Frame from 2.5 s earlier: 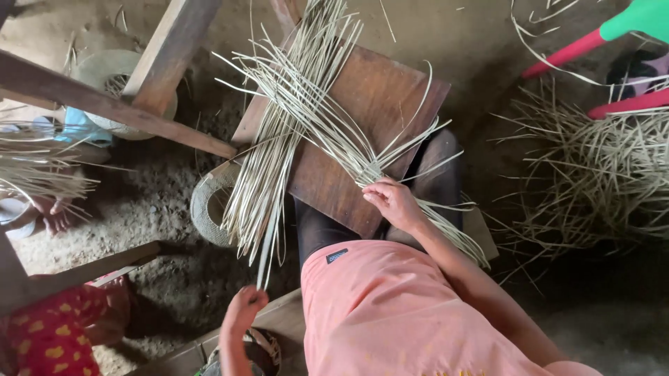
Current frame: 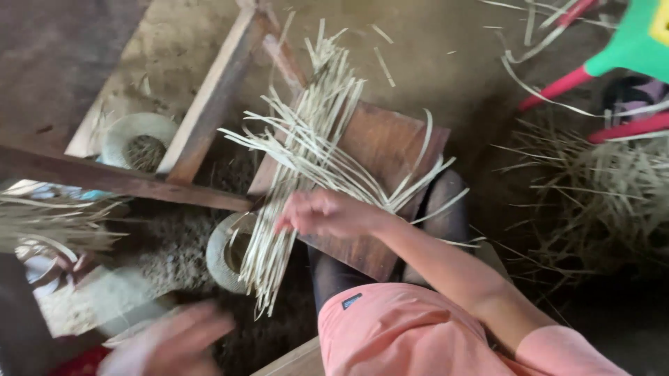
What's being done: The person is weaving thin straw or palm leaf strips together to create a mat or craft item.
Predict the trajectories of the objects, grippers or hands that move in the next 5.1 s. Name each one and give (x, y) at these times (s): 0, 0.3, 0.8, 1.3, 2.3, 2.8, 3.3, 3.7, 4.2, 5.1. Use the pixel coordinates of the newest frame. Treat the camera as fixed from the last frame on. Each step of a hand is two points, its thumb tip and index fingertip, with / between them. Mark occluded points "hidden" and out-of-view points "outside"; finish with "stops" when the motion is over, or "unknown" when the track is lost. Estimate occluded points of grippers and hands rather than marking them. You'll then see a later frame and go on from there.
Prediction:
partly woven straw piece: (385, 207) (385, 207) (385, 207) (392, 220) (383, 221) (385, 217) (383, 218) (391, 219) (385, 221) (381, 222)
thin straw strip: hidden (374, 223) (465, 164) (414, 201) hidden hidden hidden hidden hidden hidden
left hand: (246, 347)/(245, 293) (349, 255)/(354, 243) (302, 261)/(305, 255) (383, 221)/(385, 221) (370, 227)/(370, 226) (370, 224)/(372, 223) (373, 223)/(373, 222) (366, 225)/(364, 226) (369, 229)/(368, 227) (368, 227)/(372, 226)
right hand: (297, 229)/(278, 225) (370, 228)/(364, 226) (556, 114)/(549, 118) (390, 220)/(387, 219) (383, 208)/(388, 209) (392, 219)/(388, 209) (383, 221)/(375, 221) (414, 179)/(411, 184) (387, 218)/(383, 209) (365, 222)/(374, 221)

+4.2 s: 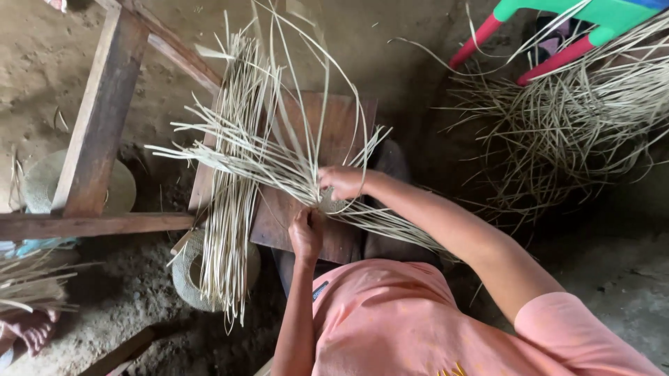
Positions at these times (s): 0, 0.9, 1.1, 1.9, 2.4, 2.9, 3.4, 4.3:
right hand: (330, 198)/(324, 190) (307, 207)/(317, 204) (306, 207)/(316, 205) (311, 204)/(317, 206) (310, 201)/(316, 206) (314, 203)/(317, 212) (319, 202)/(324, 208) (327, 202)/(328, 207)

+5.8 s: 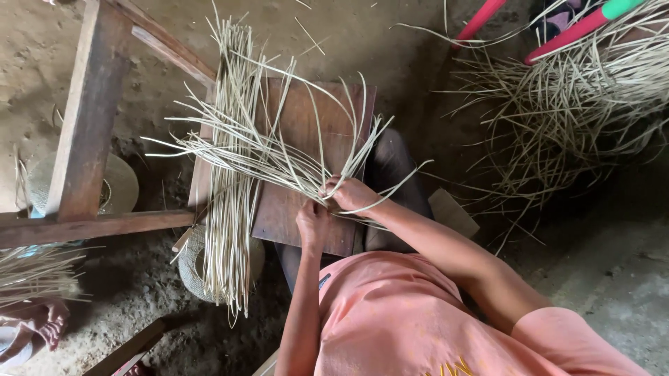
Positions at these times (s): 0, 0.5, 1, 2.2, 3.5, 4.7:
left hand: (319, 205)/(322, 207) (321, 202)/(313, 193) (318, 209)/(323, 213) (321, 204)/(323, 210) (331, 200)/(320, 188) (329, 203)/(326, 200)
right hand: (323, 194)/(324, 195) (325, 192)/(319, 191) (320, 194)/(320, 192) (322, 191)/(326, 192) (335, 202)/(328, 195) (434, 200)/(432, 191)

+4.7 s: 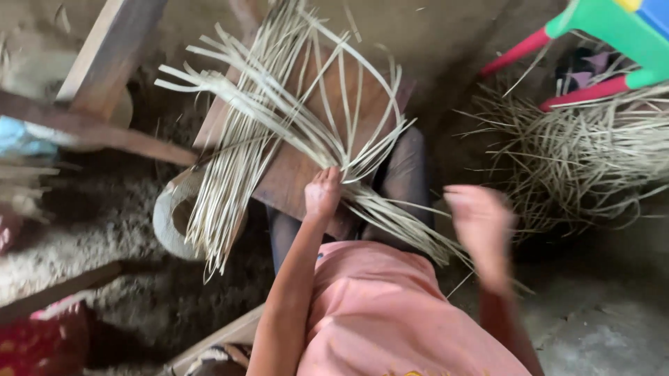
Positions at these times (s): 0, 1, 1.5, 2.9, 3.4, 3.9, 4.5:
left hand: (338, 184)/(336, 179) (234, 96)/(241, 111) (331, 181)/(330, 192) (331, 181)/(329, 192) (331, 182)/(329, 191) (295, 189)/(304, 200) (296, 208)/(301, 212)
right hand: (451, 203)/(452, 194) (343, 201)/(347, 199) (345, 200)/(350, 198) (368, 188)/(357, 168) (364, 187)/(352, 165) (371, 177)/(365, 164) (360, 201)/(357, 196)

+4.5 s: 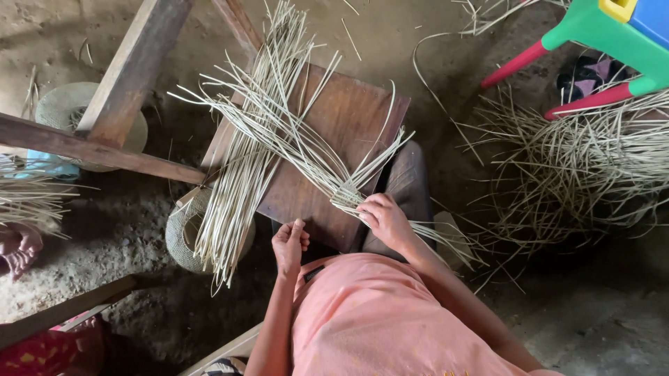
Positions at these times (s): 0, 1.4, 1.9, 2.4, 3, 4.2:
left hand: (299, 222)/(304, 226) (329, 186)/(330, 195) (328, 188)/(331, 196) (326, 192)/(329, 190) (339, 211)/(340, 197) (341, 200)/(343, 200)
right hand: (361, 215)/(357, 210) (354, 202)/(353, 204) (355, 198)/(356, 205) (356, 194)/(355, 202) stops

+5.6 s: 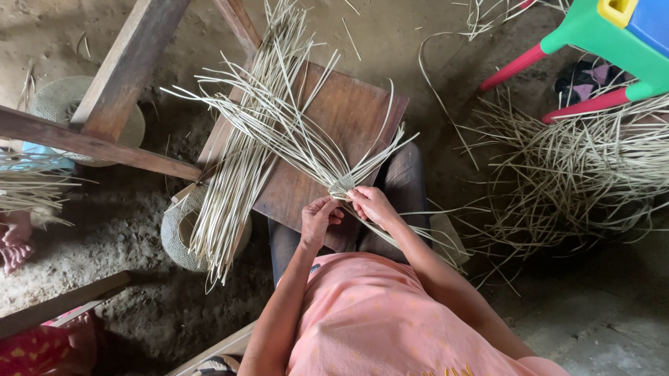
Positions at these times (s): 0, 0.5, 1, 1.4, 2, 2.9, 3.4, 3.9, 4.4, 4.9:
left hand: (337, 200)/(339, 200) (331, 198)/(337, 203) (330, 199)/(337, 204) (330, 197)/(337, 204) (330, 197)/(335, 205) (325, 194)/(324, 202) (322, 190)/(319, 198) (168, 268)/(176, 268) (216, 285)/(198, 280) (163, 300)/(168, 294)
right hand: (348, 191)/(349, 202) (348, 192)/(349, 202) (347, 193)/(348, 202) (346, 193)/(348, 203) (348, 203)/(348, 205) (389, 245)/(388, 217) (448, 271)/(446, 242) (378, 210)/(376, 193) (377, 212)/(375, 194) (357, 204)/(354, 190)

